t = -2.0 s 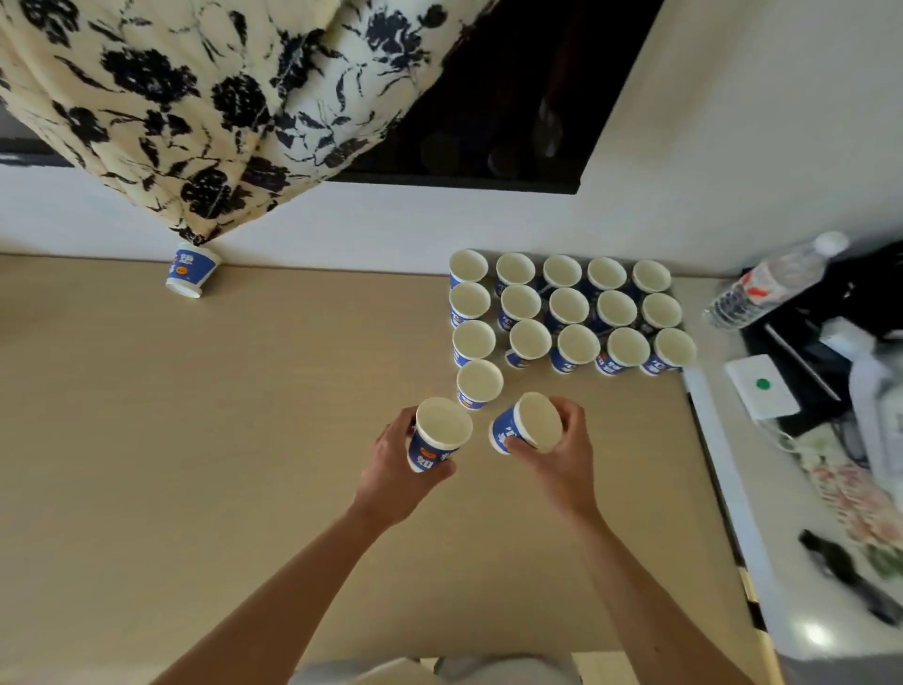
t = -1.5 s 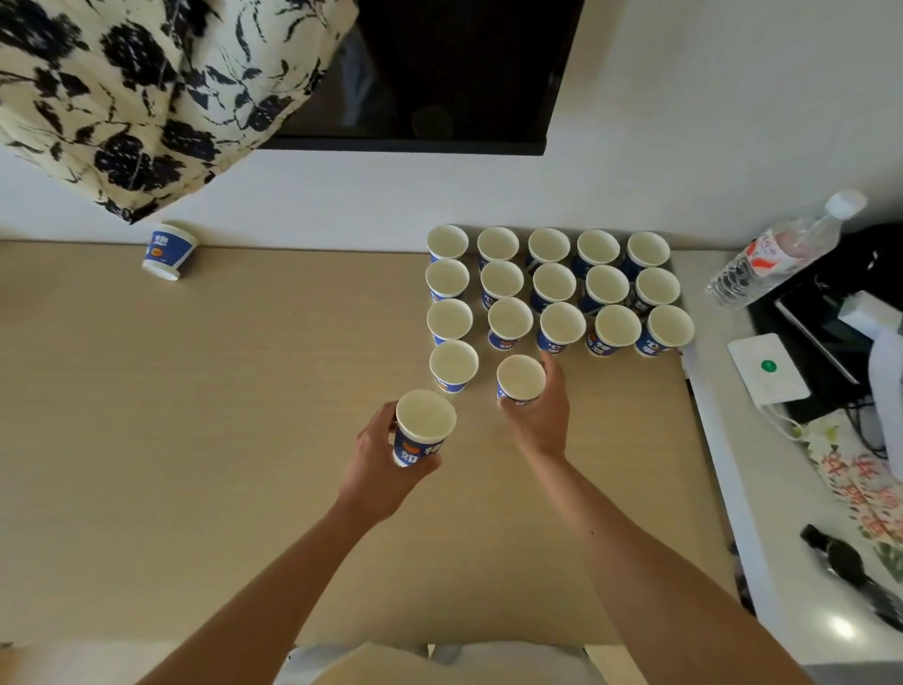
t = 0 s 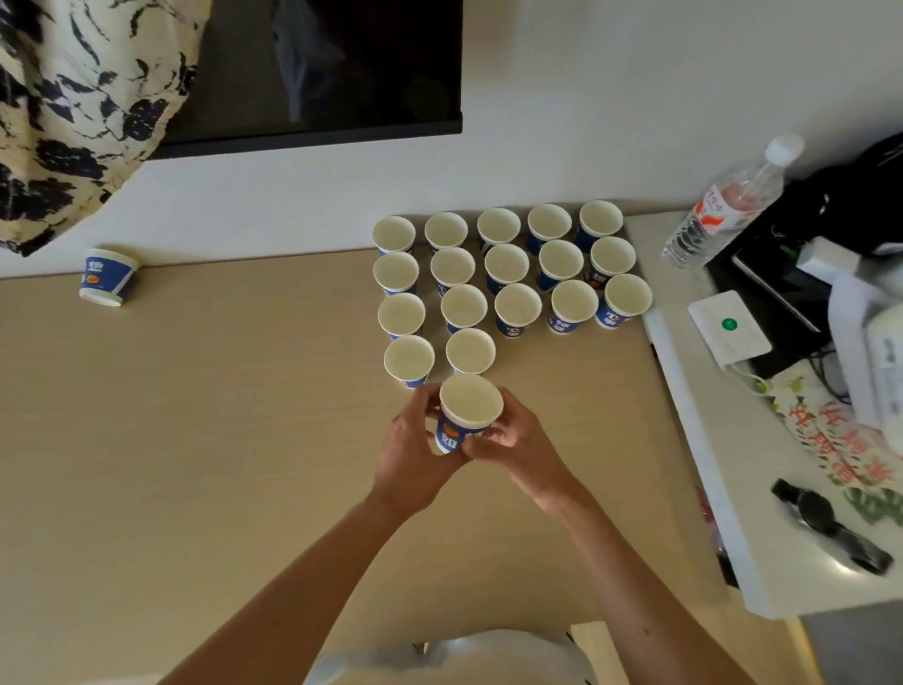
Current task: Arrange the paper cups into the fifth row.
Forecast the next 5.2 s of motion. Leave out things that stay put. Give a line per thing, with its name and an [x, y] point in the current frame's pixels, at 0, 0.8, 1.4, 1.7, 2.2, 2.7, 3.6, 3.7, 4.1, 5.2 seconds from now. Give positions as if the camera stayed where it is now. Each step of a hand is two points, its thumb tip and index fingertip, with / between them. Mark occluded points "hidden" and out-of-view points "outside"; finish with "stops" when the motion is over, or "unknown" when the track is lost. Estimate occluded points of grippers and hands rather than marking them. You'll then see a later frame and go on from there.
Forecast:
blue and white paper cup: [466, 411] [532, 355] stops
blue and white paper cup: hidden hidden hidden outside outside outside outside outside outside [239, 399]
blue and white paper cup: hidden hidden hidden outside outside outside outside outside outside [188, 422]
left hand: [481, 446]/[455, 393] [429, 442]/[416, 408] [400, 442]/[385, 408] [331, 442]/[312, 413] [86, 473]/[69, 452] outside outside outside outside [180, 451]/[136, 407]
right hand: [462, 442]/[467, 393] [510, 374]/[536, 348] [517, 406]/[556, 372] [466, 471]/[484, 432] [159, 434]/[167, 387] outside outside outside outside [214, 424]/[259, 381]

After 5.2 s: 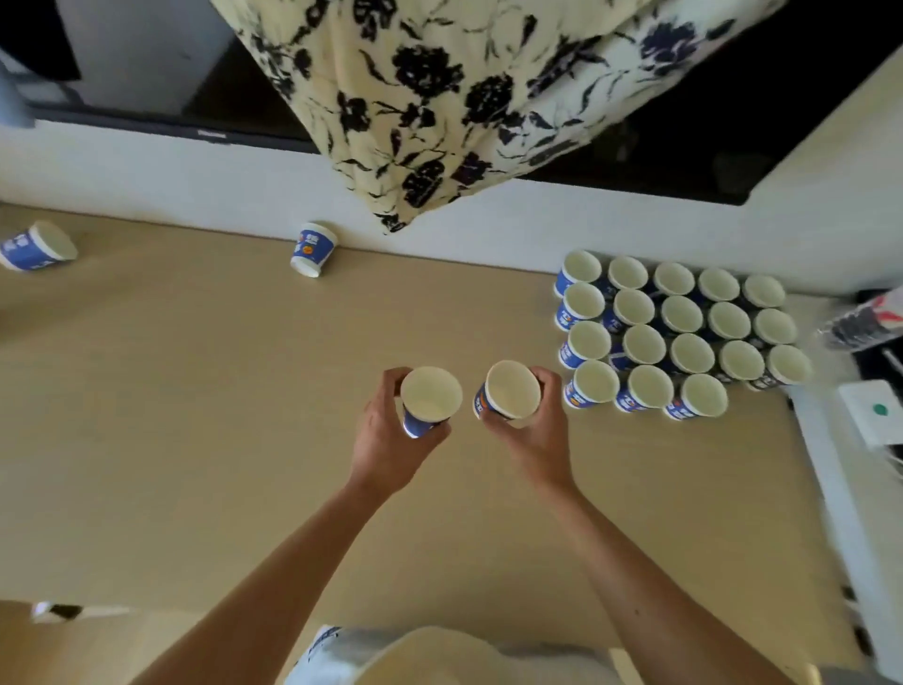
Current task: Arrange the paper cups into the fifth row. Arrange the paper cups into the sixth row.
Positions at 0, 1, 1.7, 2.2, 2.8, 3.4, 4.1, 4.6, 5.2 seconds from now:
blue and white paper cup: [508, 391] [757, 414] [755, 406] stops
blue and white paper cup: [427, 400] [662, 450] [669, 449] [735, 451] [838, 455] [812, 414] stops
left hand: [449, 426]/[417, 379] [688, 481]/[672, 427] [690, 480]/[676, 428] [760, 485]/[750, 433] [755, 489]/[743, 426] [704, 486]/[700, 445] [642, 467]/[634, 432] [451, 433]/[433, 403] [125, 384]/[101, 367]
right hand: [479, 408]/[521, 379] [735, 421]/[769, 407] [733, 417]/[771, 396] [750, 477]/[742, 435] [807, 457]/[848, 449] [781, 419]/[822, 413] [750, 486]/[782, 474] [507, 408]/[523, 368] [229, 322]/[251, 292]

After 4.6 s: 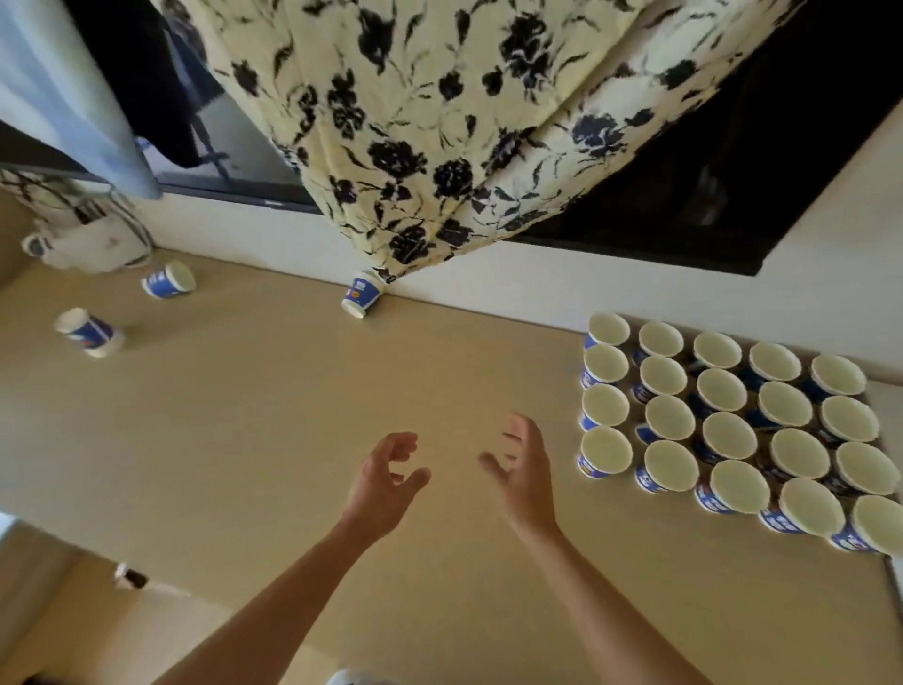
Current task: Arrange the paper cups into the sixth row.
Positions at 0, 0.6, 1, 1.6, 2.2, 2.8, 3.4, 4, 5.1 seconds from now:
blue and white paper cup: [89, 332] [89, 332] [89, 332] [107, 341] [164, 359] [284, 399] [551, 512] [584, 514] [590, 504]
blue and white paper cup: hidden hidden hidden hidden [183, 348] [317, 380] [626, 478] [688, 555] [664, 524]
left hand: [426, 471]/[415, 440] [182, 389]/[171, 374] [84, 331]/[55, 303] [109, 336]/[93, 329] [155, 358]/[174, 354] [283, 417]/[292, 386] [562, 541]/[567, 492] [591, 550]/[582, 489] [594, 534]/[586, 484]
right hand: [484, 456]/[508, 418] [268, 349]/[292, 326] [281, 340]/[303, 324] [262, 347]/[278, 324] [160, 343]/[183, 341] [305, 385]/[330, 359] [651, 468]/[627, 442] [669, 552]/[697, 523] [636, 541]/[678, 515]

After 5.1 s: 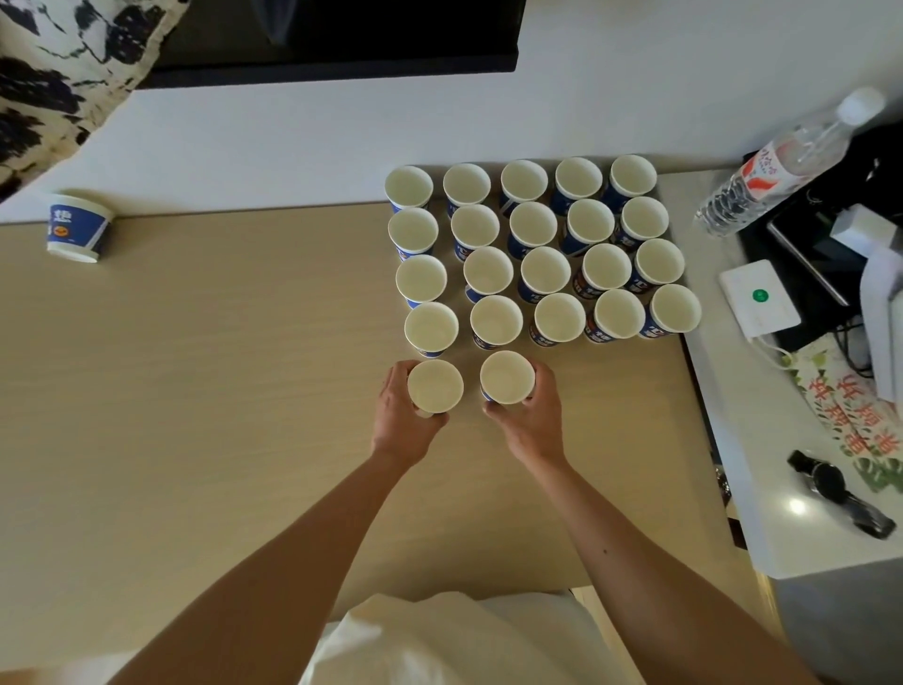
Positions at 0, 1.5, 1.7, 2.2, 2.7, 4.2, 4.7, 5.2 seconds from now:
blue and white paper cup: [78, 227] [78, 227] [78, 227] [78, 227] [80, 227] [166, 337] [441, 355] [577, 387]
blue and white paper cup: outside outside outside outside outside [45, 364] [348, 406] [482, 441]
left hand: [445, 416]/[425, 371] [281, 435]/[243, 396] [169, 449]/[135, 414] outside outside [74, 400]/[37, 359] [375, 447]/[346, 385] [495, 483]/[483, 424]
right hand: [485, 405]/[518, 366] [418, 458]/[441, 427] [300, 430]/[325, 398] [59, 301]/[122, 286] [36, 236]/[91, 242] [109, 366]/[158, 316] [416, 396]/[453, 331] [553, 410]/[599, 382]

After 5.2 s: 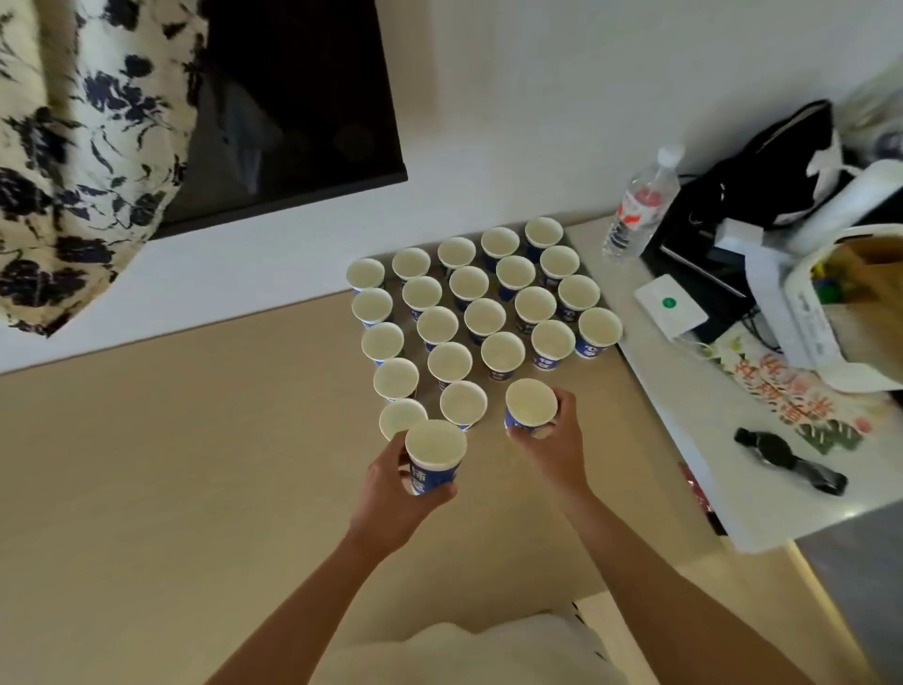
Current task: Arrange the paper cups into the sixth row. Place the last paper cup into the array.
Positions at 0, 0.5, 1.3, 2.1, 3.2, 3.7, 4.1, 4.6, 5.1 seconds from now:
blue and white paper cup: [435, 453] [430, 464] [458, 447] [583, 386] [571, 384] stops
left hand: [455, 491]/[436, 441] [452, 499]/[433, 448] [478, 483]/[445, 428] [491, 475]/[480, 438] [323, 490]/[305, 461] outside outside outside outside
right hand: [507, 428]/[540, 396] [503, 421]/[531, 389] [520, 438]/[529, 419] [562, 402]/[592, 378] [446, 478]/[464, 436] [92, 640]/[102, 581] outside outside outside

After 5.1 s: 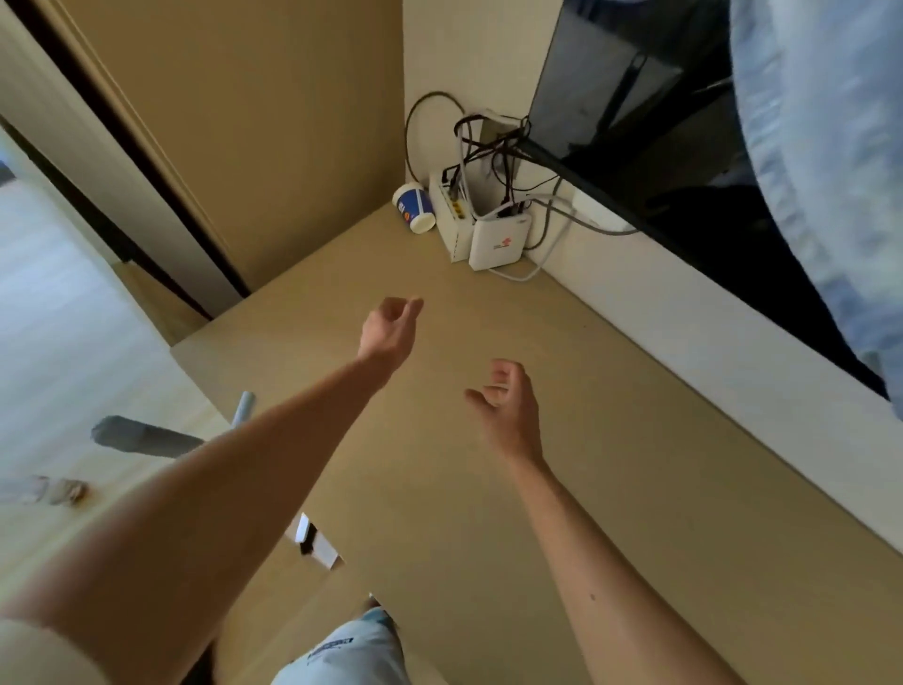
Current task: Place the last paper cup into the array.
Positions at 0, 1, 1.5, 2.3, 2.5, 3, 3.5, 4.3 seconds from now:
blue and white paper cup: [413, 208] [406, 208] [462, 311] outside outside outside outside outside
left hand: [417, 297]/[415, 311] [415, 195]/[388, 212] [474, 317]/[455, 304] outside outside outside outside outside
right hand: [467, 391]/[493, 364] [484, 351]/[505, 331] [490, 374]/[525, 344] outside outside outside outside outside

